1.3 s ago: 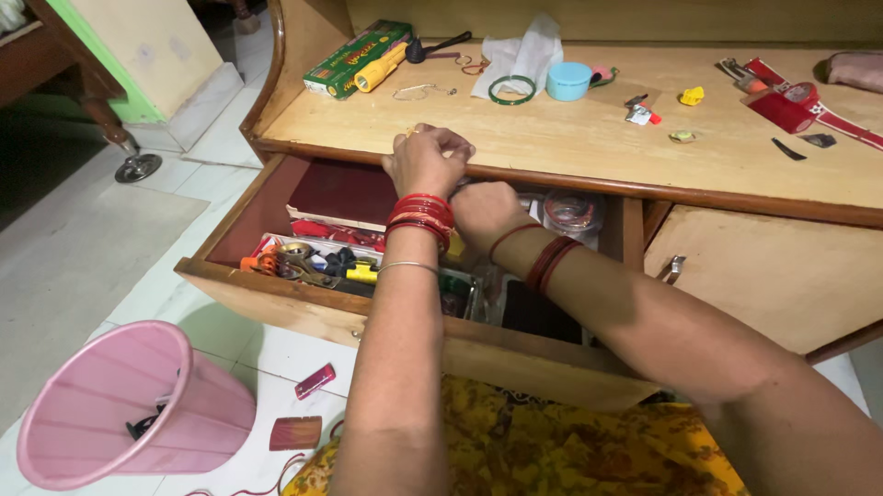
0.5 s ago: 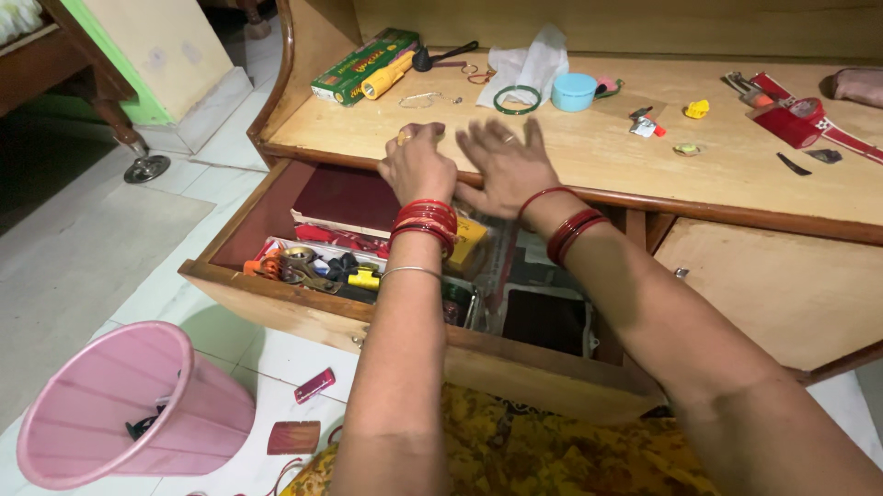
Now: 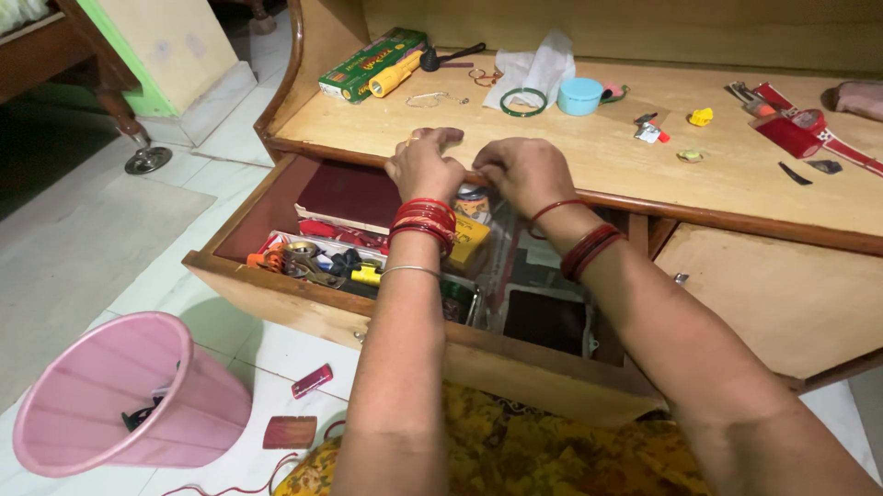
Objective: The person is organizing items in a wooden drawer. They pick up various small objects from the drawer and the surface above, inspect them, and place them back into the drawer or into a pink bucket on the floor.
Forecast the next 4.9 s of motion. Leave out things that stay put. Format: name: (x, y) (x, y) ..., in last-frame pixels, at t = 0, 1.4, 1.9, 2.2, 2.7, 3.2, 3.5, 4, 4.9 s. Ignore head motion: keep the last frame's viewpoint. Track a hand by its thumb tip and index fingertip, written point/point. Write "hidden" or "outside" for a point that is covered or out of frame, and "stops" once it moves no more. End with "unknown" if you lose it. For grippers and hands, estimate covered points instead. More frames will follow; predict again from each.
left hand: (448, 163)/(459, 138) (432, 160)/(439, 131) (478, 186)/(482, 140) (497, 201)/(503, 162) (499, 163)/(494, 153) (479, 130)/(486, 123) (463, 121)/(469, 116) (453, 120)/(458, 117) (432, 122)/(439, 122)
right hand: (485, 170)/(483, 163) (474, 195)/(469, 168) (497, 185)/(494, 179) (505, 173)/(505, 166) (512, 153)/(514, 149) (484, 170)/(479, 171) (498, 156)/(493, 159) (531, 126)/(528, 129) (525, 126)/(523, 130)

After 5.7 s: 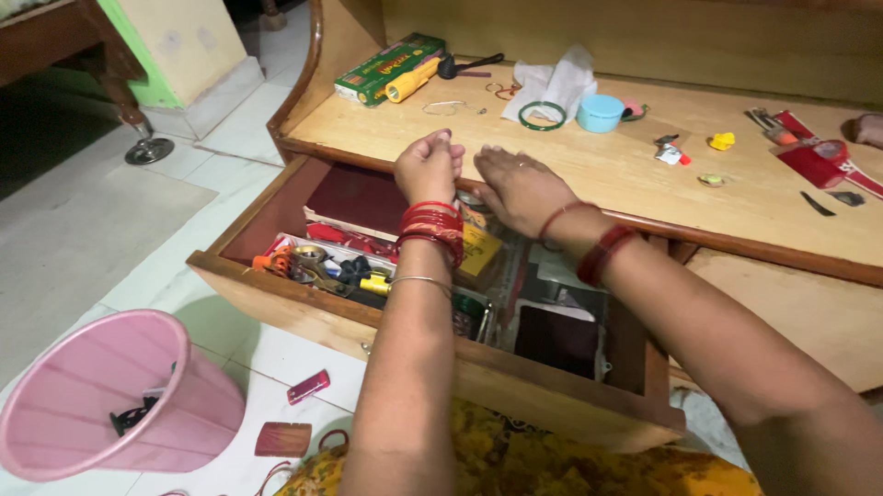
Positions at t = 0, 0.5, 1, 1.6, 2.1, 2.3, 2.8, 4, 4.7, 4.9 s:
left hand: (444, 133)/(449, 132) (491, 157)/(501, 142) (513, 148)/(524, 160) (492, 134)/(502, 145) (507, 141)/(516, 150) (500, 137)/(510, 144) (485, 123)/(493, 136) (89, 324)/(101, 332) (137, 394)/(119, 369) (138, 390)/(129, 386)
right hand: (480, 191)/(479, 159) (518, 183)/(513, 173) (561, 137)/(563, 127) (558, 144)/(556, 129) (514, 184)/(511, 147) (514, 173)/(511, 170) (547, 137)/(549, 132) (117, 301)/(120, 298) (164, 363)/(132, 356) (175, 362)/(155, 356)

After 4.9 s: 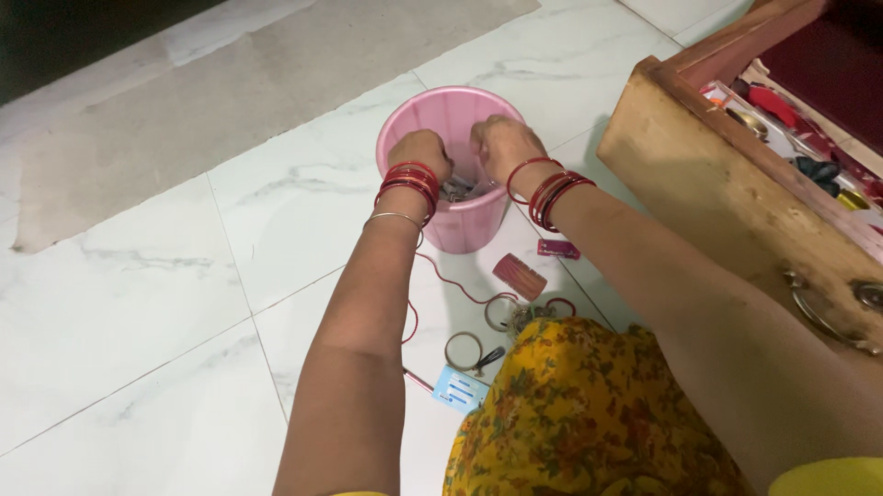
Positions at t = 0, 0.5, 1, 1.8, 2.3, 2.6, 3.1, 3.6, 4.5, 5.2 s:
small reddish-brown comb: (519, 277) (519, 277) (519, 277) (529, 274) (526, 277) (527, 281) (532, 262) (506, 221) (457, 158) hidden
left hand: (447, 168)/(437, 161) (443, 170)/(444, 150) (503, 183)/(515, 155) (520, 275)/(517, 262) (517, 268)/(508, 257) (517, 266)/(510, 260) (511, 271)/(512, 258) (479, 225)/(484, 215) (420, 167)/(428, 157) (433, 175)/(434, 169)
right hand: (489, 161)/(475, 146) (488, 159)/(468, 129) (517, 175)/(512, 132) (549, 282)/(547, 259) (537, 297)/(543, 264) (542, 300)/(547, 268) (553, 260)/(548, 250) (535, 217)/(530, 208) (503, 164)/(482, 146) (479, 171)/(476, 155)

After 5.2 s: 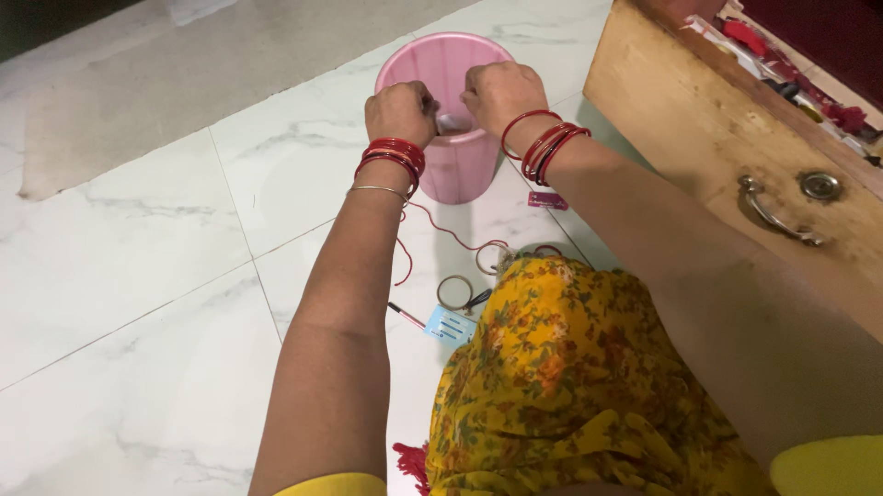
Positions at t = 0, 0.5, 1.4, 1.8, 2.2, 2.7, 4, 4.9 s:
left hand: (427, 110)/(428, 105) (448, 89)/(452, 81) outside outside outside outside outside outside
right hand: (474, 105)/(471, 89) (499, 94)/(482, 68) outside outside outside outside outside outside

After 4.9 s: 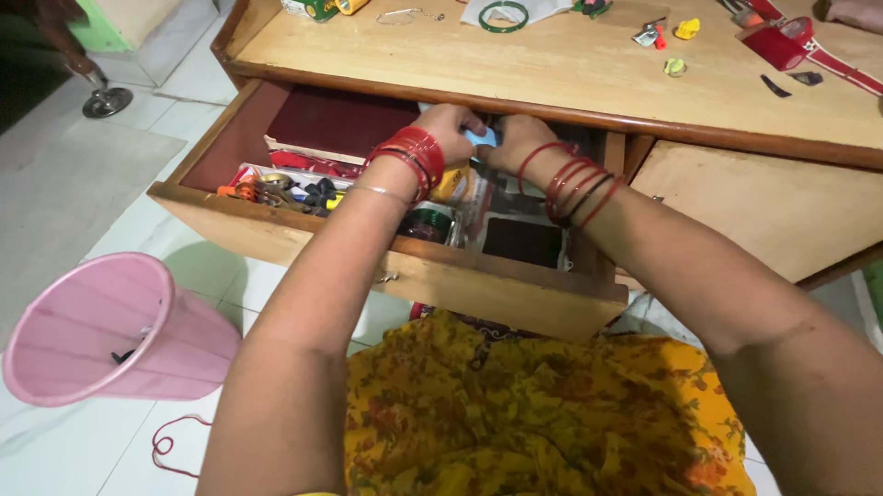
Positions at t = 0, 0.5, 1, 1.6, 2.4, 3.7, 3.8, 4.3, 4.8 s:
round light blue container: (480, 138) (485, 156) (489, 138) (487, 127) stops
small crumpled silver tube: (646, 36) (646, 36) (646, 36) (646, 36) (646, 36) outside outside outside outside
small orange nozzle cap: (660, 40) (660, 40) (660, 40) (660, 40) (660, 40) outside outside outside hidden
left hand: (474, 146)/(477, 129) (464, 164)/(473, 149) (473, 160)/(476, 144) (455, 110)/(433, 98) (501, 47)/(488, 62) outside outside outside/(631, 9) outside
right hand: (479, 156)/(503, 140) (504, 159)/(506, 152) (501, 164)/(506, 154) (504, 154)/(508, 142) (508, 71)/(512, 78) (684, 8)/(689, 0) (682, 11)/(689, 2) outside (684, 16)/(701, 18)

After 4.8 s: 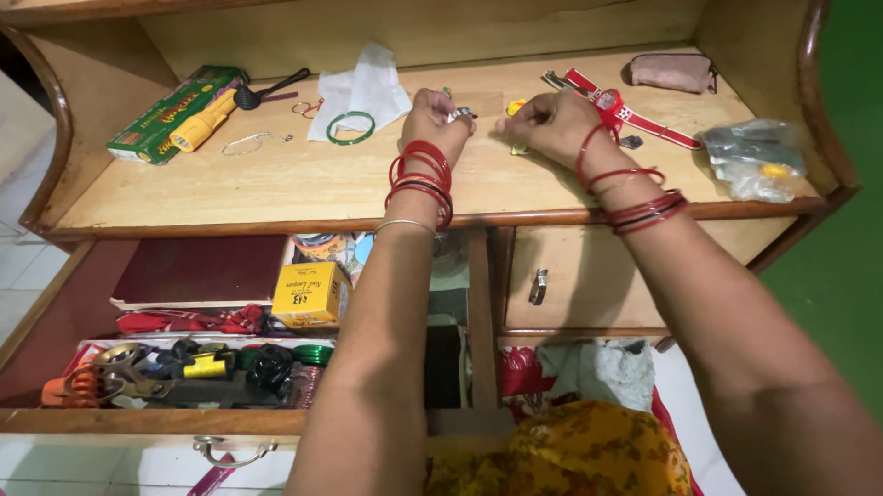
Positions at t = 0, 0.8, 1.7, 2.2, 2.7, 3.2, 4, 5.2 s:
small crumpled silver tube: (459, 114) (483, 128) (481, 127) hidden hidden hidden hidden hidden
small pale green wrapper: (519, 147) (508, 128) (514, 122) (512, 128) (495, 123) (474, 131) stops
left hand: (470, 111)/(453, 102) (516, 143)/(503, 124) (512, 127)/(502, 127) (511, 118)/(507, 135) (488, 114)/(495, 121) (454, 91)/(472, 92) (388, 107)/(386, 96) (466, 89)/(477, 81)
right hand: (511, 127)/(528, 124) (522, 114)/(521, 104) (528, 106)/(532, 100) (517, 111)/(514, 107) (544, 88)/(533, 89) (532, 94)/(517, 80) (451, 102)/(459, 79) (454, 39)/(452, 61)

